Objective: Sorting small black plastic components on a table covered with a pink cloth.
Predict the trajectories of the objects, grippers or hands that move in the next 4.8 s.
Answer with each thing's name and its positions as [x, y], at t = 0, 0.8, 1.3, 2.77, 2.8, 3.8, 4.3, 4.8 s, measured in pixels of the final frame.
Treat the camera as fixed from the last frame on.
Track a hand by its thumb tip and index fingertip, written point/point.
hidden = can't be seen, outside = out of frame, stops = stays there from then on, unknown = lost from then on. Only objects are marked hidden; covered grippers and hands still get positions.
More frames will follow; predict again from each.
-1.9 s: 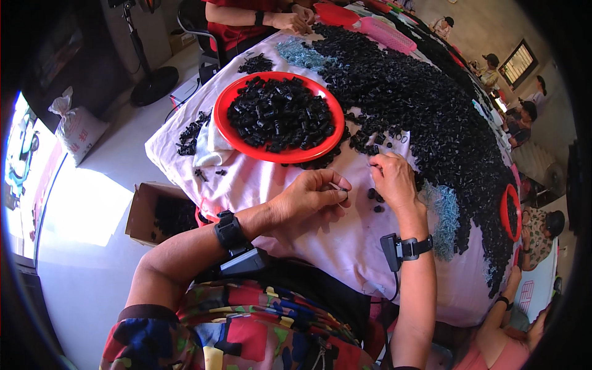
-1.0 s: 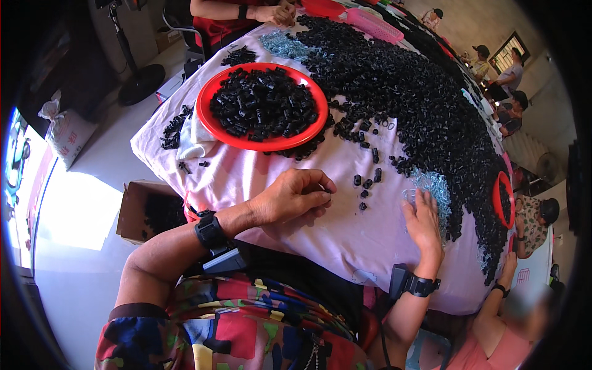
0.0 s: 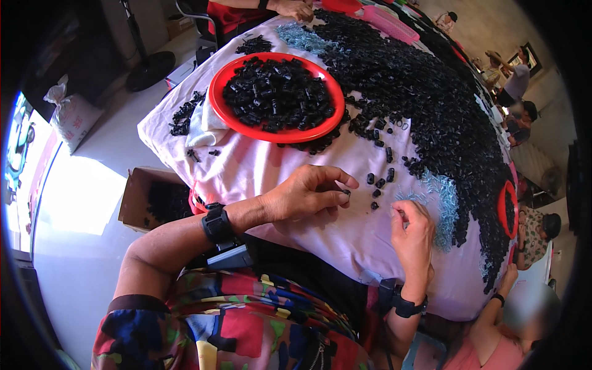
black plastic cylindrical housing: [347, 192] [357, 200] [358, 196] [351, 199] [352, 199] [349, 208] [352, 204] [354, 205]
small black plastic cap: [375, 205] hidden hidden [359, 199] [359, 199] [355, 209] [358, 204] hidden
left hand: [345, 197]/[351, 192] [349, 195]/[359, 198] [347, 188]/[357, 194] [345, 199]/[354, 200] [345, 199]/[354, 200] [349, 212]/[351, 208] [348, 213]/[346, 209] [350, 201]/[349, 206]
right hand: [396, 213]/[396, 204] [365, 202]/[367, 192] [376, 199]/[373, 185] [364, 205]/[365, 193] [364, 205]/[365, 194] [361, 212]/[362, 205] [359, 210]/[361, 197] [349, 216]/[356, 192]

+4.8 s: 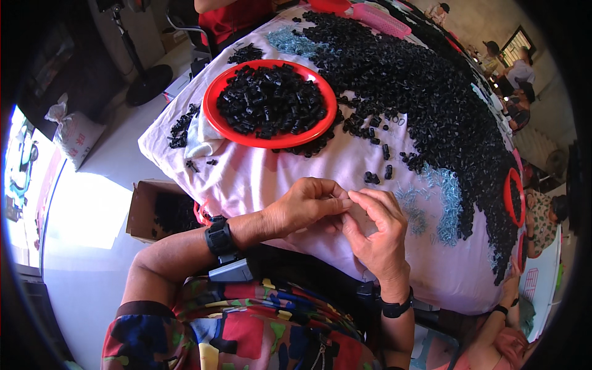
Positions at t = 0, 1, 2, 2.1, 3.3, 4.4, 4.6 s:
left hand: [349, 202]/[348, 206] [349, 202]/[355, 215] [347, 202]/[357, 210] [346, 203]/[354, 208] [352, 197]/[360, 212] [363, 181]/[369, 168] [358, 191]/[363, 179]
right hand: [349, 217]/[353, 192] [354, 214]/[356, 189] [350, 217]/[357, 189] [349, 216]/[358, 187] [355, 210]/[362, 190] [388, 202]/[387, 194] [377, 212]/[378, 202]

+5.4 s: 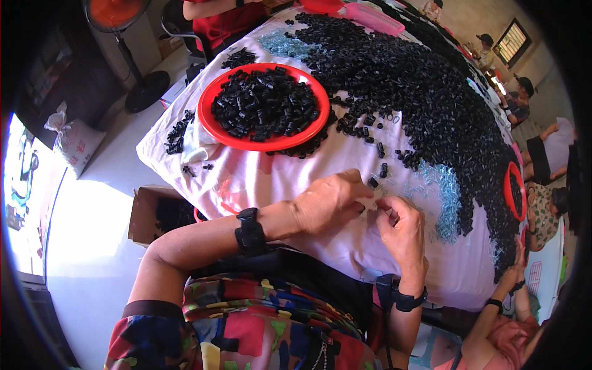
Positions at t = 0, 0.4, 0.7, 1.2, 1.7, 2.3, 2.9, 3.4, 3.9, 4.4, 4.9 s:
black plastic cylindrical housing: [359, 192] [359, 198] [356, 206] [348, 205] [352, 210] [352, 210] [351, 208] [353, 210] [349, 211] [348, 206] [351, 205]
small black plastic cap: [370, 207] [370, 207] [369, 210] [367, 214] [361, 207] [356, 209] [362, 205] [354, 209] [351, 212] hidden hidden
small translucent blue pin: hidden [373, 202] [363, 207] [351, 204] [355, 209] [355, 209] [354, 208] hidden hidden hidden hidden
left hand: [358, 210]/[370, 197] [352, 206]/[357, 196] [350, 211]/[357, 205] [343, 206]/[357, 202] [349, 214]/[358, 209] [349, 215]/[355, 211] [347, 211]/[355, 209] [347, 213]/[353, 209] [345, 216]/[348, 210] [344, 214]/[342, 206] [353, 205]/[352, 208]
right hand: [383, 212]/[381, 204] [378, 209]/[378, 199] [370, 211]/[369, 201] [378, 214]/[379, 206] [364, 210]/[368, 200] [364, 213]/[363, 201] [369, 210]/[370, 197] [364, 213]/[361, 202] [359, 214]/[357, 205] [356, 210]/[356, 199] [350, 216]/[356, 193]

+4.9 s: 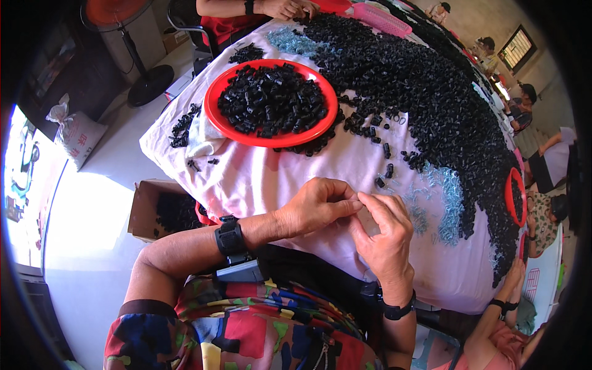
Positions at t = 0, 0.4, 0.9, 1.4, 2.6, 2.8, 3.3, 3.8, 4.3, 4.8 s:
left hand: [359, 205]/[357, 209] [358, 201]/[359, 207] [357, 201]/[361, 212] [356, 208]/[359, 220] [357, 195]/[369, 212] [357, 199]/[367, 210] [355, 191]/[359, 207] [307, 114]/[304, 106] [358, 137]/[360, 129] [358, 137]/[355, 135]
right hand: [355, 216]/[362, 193] [354, 213]/[360, 186] [362, 210]/[369, 185] [357, 216]/[361, 194] [358, 209]/[366, 189] [354, 215]/[363, 187] [357, 210]/[363, 189] [372, 205]/[377, 191] stops

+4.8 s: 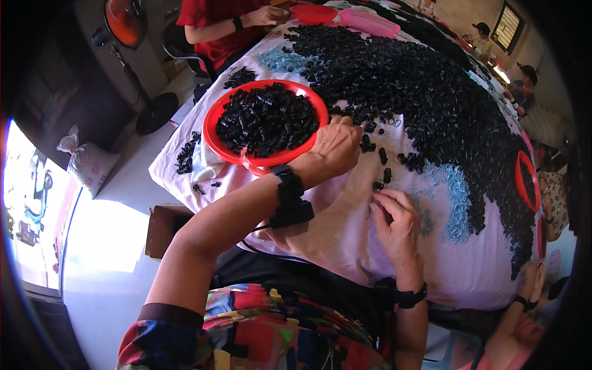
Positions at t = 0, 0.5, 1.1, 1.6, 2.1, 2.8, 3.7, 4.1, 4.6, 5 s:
black plastic cylindrical housing: [377, 186] [377, 186] [377, 186] [377, 186] [375, 187] [337, 197] [347, 202] [351, 203] [347, 196] [342, 203]
small translucent blue pin: hidden hidden hidden hidden hidden [393, 187] [363, 194] [355, 202] hidden hidden
left hand: [354, 145]/[351, 143] [334, 139]/[333, 131] [188, 143]/[187, 142] [345, 183]/[354, 175] [367, 191]/[372, 181] [337, 205]/[341, 195] [345, 208]/[349, 200] [347, 208]/[352, 202] [346, 202]/[354, 197] [344, 207]/[346, 205]
right hand: [376, 207]/[378, 196] [375, 205]/[376, 196] [379, 201]/[380, 186] [397, 198]/[392, 183] [392, 183]/[388, 173] [400, 188]/[399, 181] [371, 198]/[367, 189] [363, 203]/[352, 193] [370, 193]/[358, 182] [381, 162]/[375, 153]

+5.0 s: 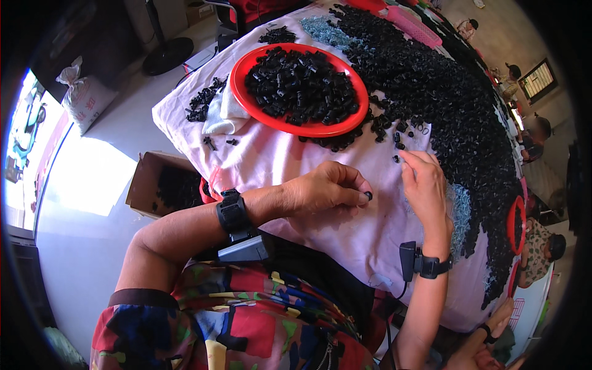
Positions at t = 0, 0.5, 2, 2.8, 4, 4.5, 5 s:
black plastic cylindrical housing: [368, 195] [370, 187] [370, 201] [368, 206] [377, 201] [376, 199] [376, 208]
small black plastic cap: [396, 158] [386, 181] [376, 201] hidden hidden hidden [377, 203]
left hand: [366, 199]/[366, 198] [368, 192]/[371, 191] [367, 206]/[370, 201] [363, 211]/[361, 205] [371, 201]/[368, 206] [369, 199]/[369, 205] [370, 206]/[370, 219]
right hand: [407, 164]/[402, 153] [390, 185]/[388, 172] [381, 206]/[381, 194] [377, 211]/[378, 204] [366, 214]/[379, 187] [365, 209]/[375, 184] [370, 212]/[379, 191]

